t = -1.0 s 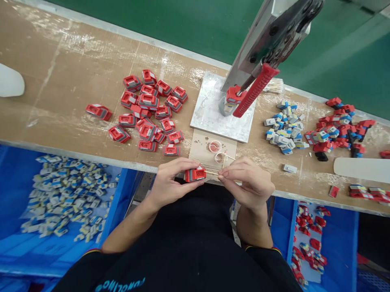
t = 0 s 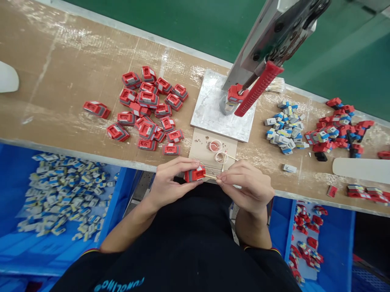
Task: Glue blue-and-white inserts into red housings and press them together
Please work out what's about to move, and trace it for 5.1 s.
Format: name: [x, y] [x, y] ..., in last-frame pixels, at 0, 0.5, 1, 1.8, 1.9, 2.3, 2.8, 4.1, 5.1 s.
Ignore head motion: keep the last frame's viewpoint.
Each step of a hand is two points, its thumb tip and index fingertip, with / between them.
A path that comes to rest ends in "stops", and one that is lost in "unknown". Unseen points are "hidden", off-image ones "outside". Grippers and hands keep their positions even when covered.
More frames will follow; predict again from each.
red housing with grey stripe: [195, 174] [196, 175] [195, 175] [179, 170] [176, 167] [180, 165] [200, 165] [200, 165] [206, 189]
blue-and-white insert: hidden hidden hidden hidden [289, 147] [291, 143] [228, 182] [218, 180] [209, 204]
left hand: [204, 180]/[203, 168] [204, 180]/[205, 169] [204, 180]/[204, 170] [189, 175]/[184, 161] [185, 171]/[180, 159] [190, 170]/[183, 156] [200, 182]/[204, 159] [199, 187]/[202, 159] [207, 207]/[210, 185]
right hand: [216, 177]/[216, 185] [214, 181]/[215, 189] [215, 180]/[215, 187] [251, 161]/[255, 151] [279, 151]/[284, 144] [281, 145]/[281, 137] [219, 185]/[223, 172] [216, 186]/[222, 174] [206, 220]/[206, 178]

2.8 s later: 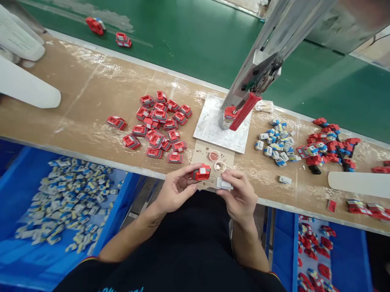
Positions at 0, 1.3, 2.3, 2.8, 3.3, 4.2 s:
red housing with grey stripe: [200, 173] [199, 171] [204, 192] [198, 186] [162, 132] [161, 140]
blue-and-white insert: [224, 184] [215, 183] [207, 204] [200, 202] [163, 147] [167, 152]
red housing assembled with insert: [230, 114] [230, 114] [230, 114] [230, 114] [230, 114] [249, 125]
red-handled press lever: [245, 112] [245, 112] [245, 112] [245, 112] [250, 114] outside
left hand: [199, 185]/[204, 165] [199, 190]/[202, 164] [205, 209]/[208, 185] [204, 218]/[195, 178] [174, 155]/[168, 132] [169, 154]/[165, 135]
right hand: [216, 188]/[220, 175] [213, 188]/[219, 179] [204, 218]/[205, 181] [202, 217]/[204, 185] [235, 144]/[232, 133] [247, 123]/[252, 122]

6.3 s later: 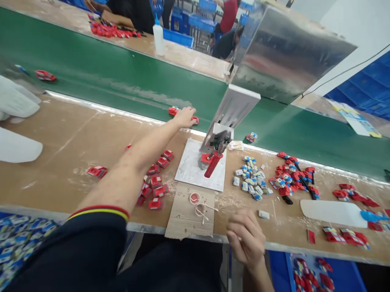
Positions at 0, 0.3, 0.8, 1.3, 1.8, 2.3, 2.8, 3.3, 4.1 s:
thin wooden glue stick: hidden hidden [199, 212] [192, 233] [187, 232] [200, 213] [196, 229] [188, 229] [206, 217]
red housing with grey stripe: [194, 120] [199, 124] [169, 225] [180, 227] [179, 229] [174, 224] [178, 225] [178, 227] [176, 224]
left hand: [203, 126]/[201, 122] [200, 128]/[199, 125] [176, 233]/[173, 217] [189, 238]/[189, 219] [189, 240]/[189, 221] [181, 233]/[179, 217] [186, 235]/[183, 221] [188, 237]/[184, 223] [184, 230]/[181, 221]
right hand: [238, 241]/[229, 241] [211, 225]/[211, 215] [202, 214]/[198, 218] [198, 231]/[198, 234] [191, 230]/[193, 235] [204, 211]/[203, 216] [204, 230]/[207, 235] [194, 230]/[195, 237] [210, 218]/[211, 223]

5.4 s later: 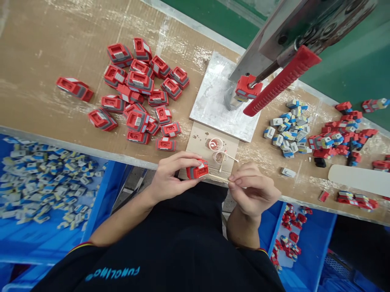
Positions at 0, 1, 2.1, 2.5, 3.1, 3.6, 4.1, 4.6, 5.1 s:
red housing with grey stripe: [248, 87] [248, 87] [248, 87] [248, 87] [248, 87] [248, 87] [248, 87] [248, 86] [299, 42]
thin wooden glue stick: [219, 178] [229, 173] hidden hidden hidden hidden hidden hidden hidden
red-handled press lever: [281, 82] [281, 82] [281, 82] [281, 82] [281, 82] [281, 82] [331, 98] hidden hidden
red housing with grey stripe: [197, 170] [195, 171] [185, 163] [207, 171] [205, 177] [194, 180] [145, 152] [127, 146] [235, 59]
blue-and-white insert: hidden hidden [286, 142] [227, 185] [208, 189] [196, 192] [130, 158] [141, 159] hidden
left hand: [204, 176]/[204, 167] [202, 176]/[200, 166] [188, 169]/[184, 154] [207, 185]/[213, 160] [205, 196]/[213, 174] [190, 198]/[188, 167] [119, 148]/[134, 134] [138, 154]/[141, 134] [231, 80]/[237, 57]
right hand: [227, 179]/[231, 187] [238, 175]/[241, 182] [281, 147]/[278, 138] [225, 189]/[227, 184] [209, 188]/[215, 173] [207, 190]/[210, 172] [285, 168]/[283, 138] [243, 93]/[254, 84] [298, 31]/[300, 41]

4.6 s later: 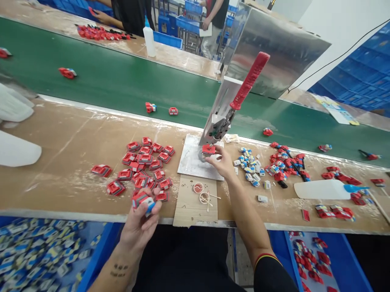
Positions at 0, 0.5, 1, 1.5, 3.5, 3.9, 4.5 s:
red housing with grey stripe: [208, 149] [230, 123] [251, 138] stops
blue-and-white insert: hidden [233, 120] [254, 136] stops
red-handled press lever: [250, 81] [250, 81] [250, 81] [225, 147] [214, 151] stops
red housing with grey stripe: [143, 198] [194, 144] [209, 146] [208, 148] stops
red housing with grey stripe: [173, 111] [173, 111] [173, 111] [173, 111] [196, 101] [133, 217] [177, 208]
left hand: [150, 200]/[149, 190] [196, 151]/[196, 141] [209, 153]/[211, 144] [211, 154]/[213, 146] [195, 97]/[194, 101] [129, 219]/[127, 198] [179, 215]/[174, 203]
right hand: [206, 153]/[212, 147] [227, 120]/[230, 122] [301, 64]/[280, 42] [207, 201]/[205, 183] [220, 206]/[219, 200] [207, 203]/[206, 206] [201, 199]/[203, 200]

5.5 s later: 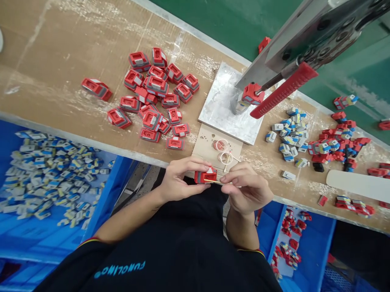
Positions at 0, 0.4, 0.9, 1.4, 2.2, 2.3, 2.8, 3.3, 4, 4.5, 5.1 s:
thin wooden glue stick: [214, 182] [214, 180] [218, 181] [233, 157] [216, 171] [217, 171] [214, 181] [226, 162] [227, 159] [220, 182] [218, 176]
red housing with grey stripe: [205, 177] [205, 178] [201, 178] [197, 169] [201, 172] [200, 172] [203, 174] [197, 171] [196, 168] [200, 171] [198, 172]
left hand: [211, 186]/[211, 171] [212, 188]/[212, 174] [209, 182]/[209, 172] [205, 176]/[203, 163] [209, 178]/[209, 167] [208, 177]/[208, 166] [209, 180]/[209, 170] [203, 178]/[201, 167] [202, 176]/[199, 165] [207, 178]/[207, 168] [207, 178]/[207, 168]
right hand: [222, 185]/[229, 186] [222, 183]/[229, 185] [222, 182]/[229, 189] [237, 158]/[243, 166] [222, 176]/[229, 181] [223, 175]/[229, 181] [217, 187]/[224, 189] [224, 165]/[229, 165] [228, 157]/[226, 159] [230, 184]/[234, 189] [224, 176]/[227, 183]

